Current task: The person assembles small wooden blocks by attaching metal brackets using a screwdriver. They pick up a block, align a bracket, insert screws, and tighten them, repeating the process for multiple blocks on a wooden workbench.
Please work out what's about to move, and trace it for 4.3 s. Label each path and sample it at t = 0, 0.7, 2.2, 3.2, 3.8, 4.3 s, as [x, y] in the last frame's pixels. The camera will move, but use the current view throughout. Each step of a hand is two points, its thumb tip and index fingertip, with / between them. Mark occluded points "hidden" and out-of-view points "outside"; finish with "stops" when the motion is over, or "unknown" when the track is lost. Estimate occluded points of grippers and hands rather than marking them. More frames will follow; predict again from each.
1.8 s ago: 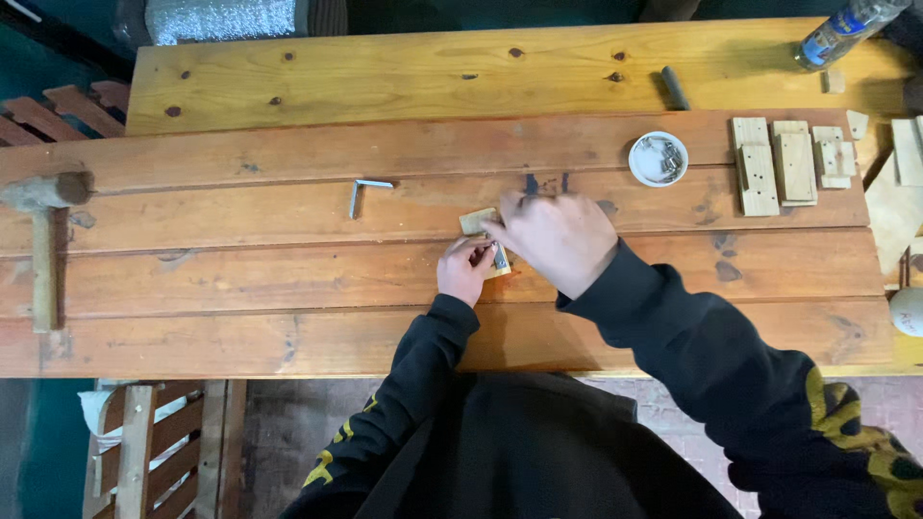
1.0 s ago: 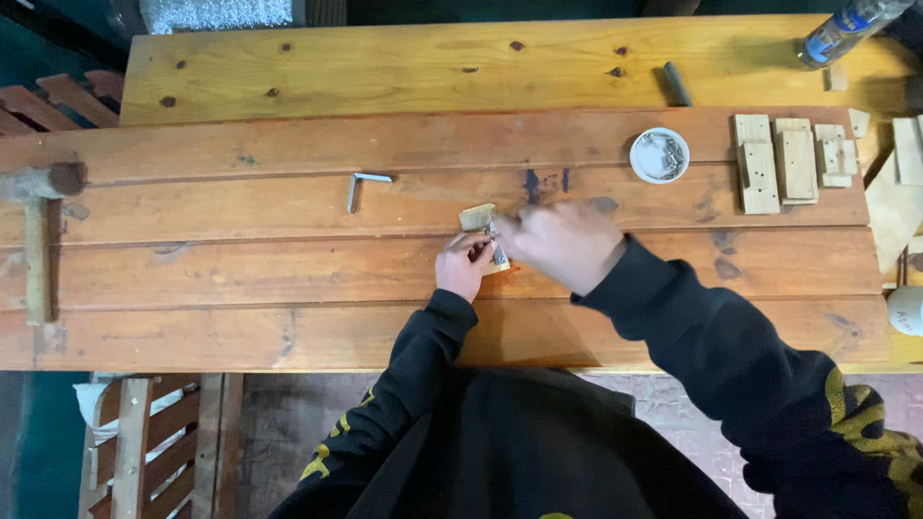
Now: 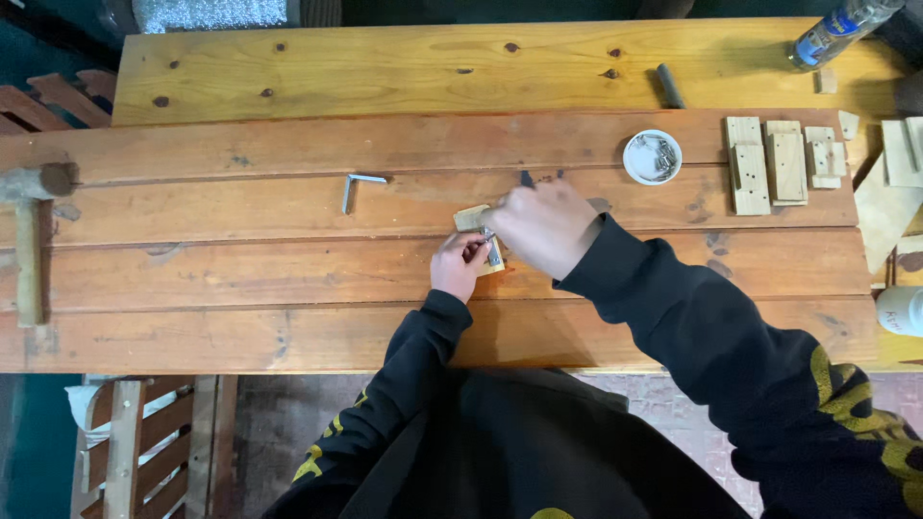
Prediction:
screwdriver with black and green handle: hidden [614, 248] [649, 185] stops
T-shaped wooden block assembly: [480, 239] [482, 237] [433, 216] stops
left hand: [488, 246]/[483, 240] [488, 256]/[482, 248] [431, 240]/[423, 224] [435, 208]/[418, 212] [434, 209]/[421, 214] [423, 210]/[412, 221]
right hand: [503, 236]/[508, 235] [619, 259]/[628, 251] [459, 238]/[461, 229] [456, 236]/[457, 226] stops

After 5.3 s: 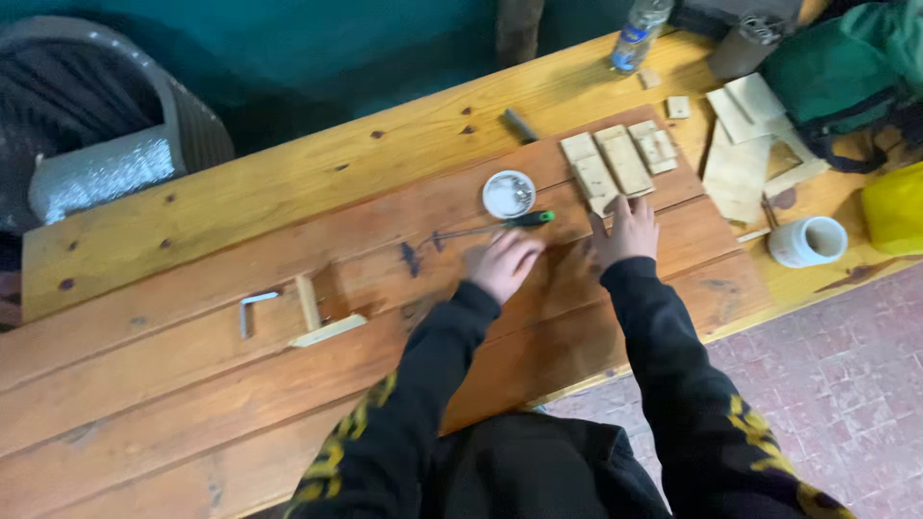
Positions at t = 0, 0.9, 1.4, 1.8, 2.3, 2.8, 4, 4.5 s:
small drilled wooden block: [597, 185] [497, 283] [449, 319] [423, 327] hidden hidden [438, 314] [432, 314]
metal L-bracket: [248, 306] [248, 306] [248, 306] [248, 306] [260, 286] [243, 282] [436, 326] [430, 324]
left hand: [535, 249]/[539, 243] [480, 293]/[489, 272] [440, 334]/[437, 307] [350, 346]/[345, 351] [269, 314]/[256, 312] [232, 313]/[210, 310] [433, 331]/[422, 305] [427, 332]/[416, 317]
right hand: [589, 217]/[608, 215] [510, 293]/[517, 277] [465, 327]/[464, 314] [367, 298]/[370, 294] [280, 272]/[281, 277] [258, 264]/[261, 267] [451, 325]/[453, 316] [448, 324]/[447, 314]

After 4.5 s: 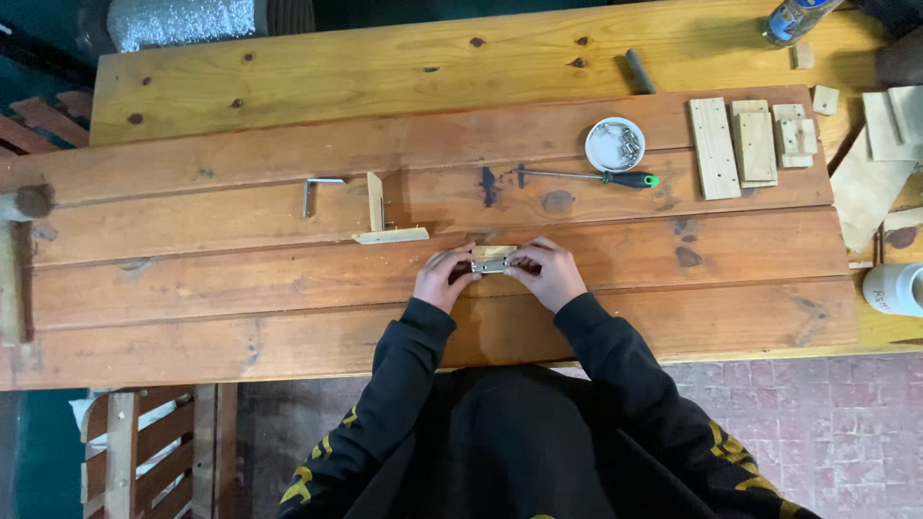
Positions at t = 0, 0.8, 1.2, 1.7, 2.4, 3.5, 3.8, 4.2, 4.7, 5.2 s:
right hand: [508, 271]/[509, 261] [499, 272]/[503, 258] [496, 270]/[501, 259] [497, 271]/[501, 259] [497, 270]/[500, 258] [499, 267]/[499, 255] [533, 221]/[535, 214] [616, 133]/[616, 131] [553, 185]/[551, 180] [501, 254]/[499, 253]

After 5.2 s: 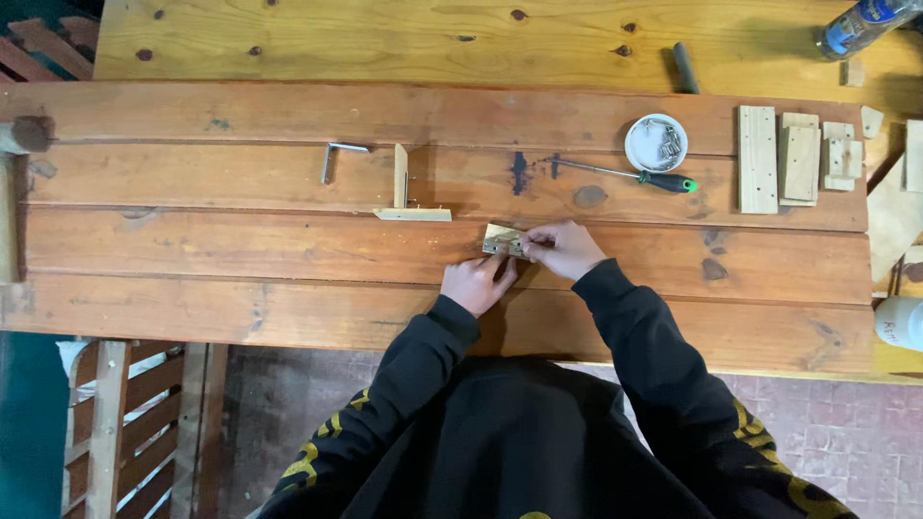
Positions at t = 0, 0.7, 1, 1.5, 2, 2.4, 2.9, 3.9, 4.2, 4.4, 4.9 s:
screwdriver with black and green handle: [639, 176] [639, 176] [639, 176] [639, 176] [623, 196] [568, 261] [549, 259] [525, 260] [521, 258] [528, 253] [525, 249]
metal L-bracket: [500, 248] [499, 234] [503, 234] [505, 236] [503, 231] [503, 233] [501, 234] [505, 232] stops
right hand: [525, 246]/[523, 244] [517, 255]/[521, 251] [517, 253]/[521, 250] [544, 239]/[550, 235] [638, 226]/[654, 201] [577, 264]/[597, 245] [557, 258]/[575, 239] [500, 243]/[552, 250] [516, 261]/[514, 242] [533, 268]/[526, 257] [498, 246]/[541, 241]

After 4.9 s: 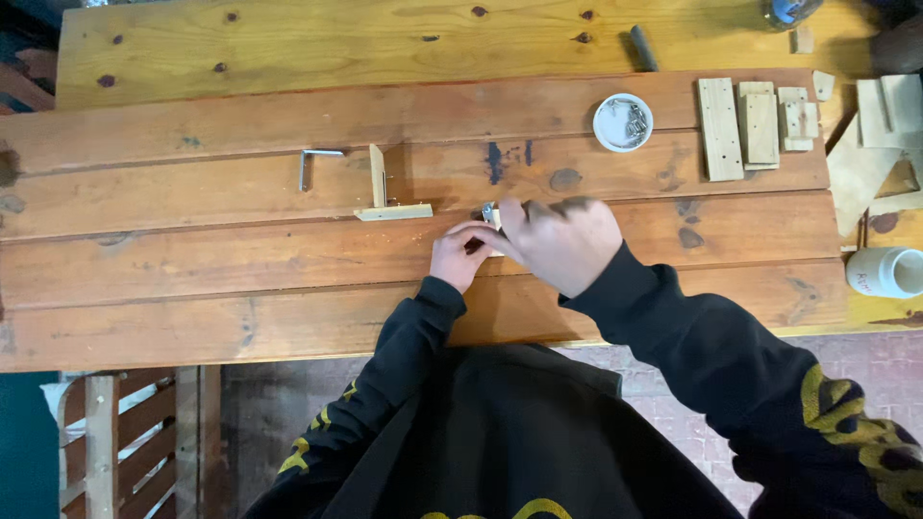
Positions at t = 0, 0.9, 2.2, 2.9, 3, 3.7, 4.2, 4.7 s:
screwdriver with black and green handle: [509, 223] [504, 220] [512, 233] [525, 226] [545, 227] [614, 227] stops
small drilled wooden block: [495, 228] hidden [501, 232] stops
left hand: [492, 242]/[490, 237] [495, 247]/[491, 239] [494, 245]/[488, 240] [495, 244]/[492, 240] [496, 244]/[493, 241] [505, 248]/[489, 221] [502, 262]/[490, 204] [506, 266]/[490, 213]
right hand: [483, 225]/[524, 216] [513, 242]/[498, 222] [488, 223]/[542, 231] [520, 214]/[547, 216] [549, 206]/[578, 207] [612, 240]/[620, 234] [513, 223]/[512, 207] [527, 210]/[531, 207]

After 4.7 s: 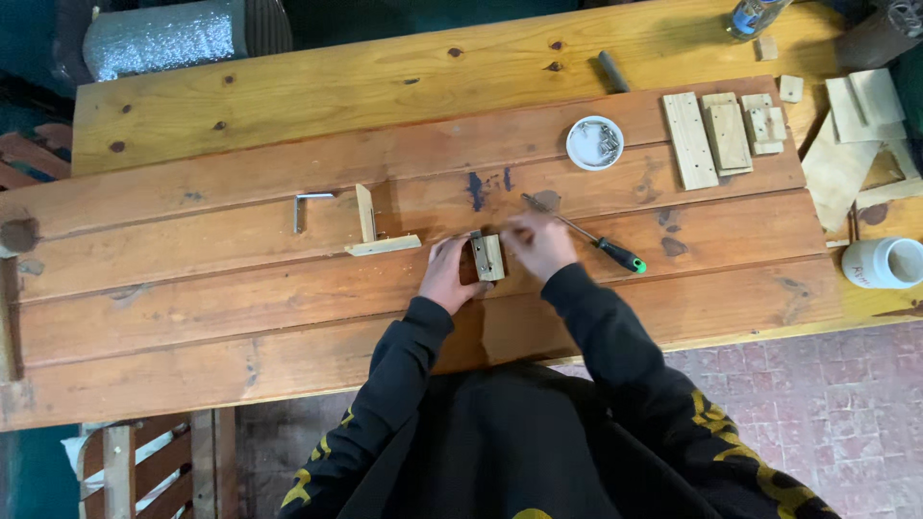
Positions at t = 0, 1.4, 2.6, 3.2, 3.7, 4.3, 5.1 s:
screwdriver with black and green handle: [596, 241] [596, 241] [596, 241] [596, 240] [532, 239] [504, 243] [501, 241]
small metal screw: hidden [489, 237] [475, 250] stops
left hand: [492, 289]/[473, 240] [493, 287]/[470, 238] [475, 255]/[474, 247] stops
right hand: [507, 234]/[511, 231] [496, 232]/[493, 230] [479, 251]/[480, 246] [604, 262]/[623, 246] [537, 237]/[554, 221] [504, 241]/[514, 222] [501, 239]/[509, 217]

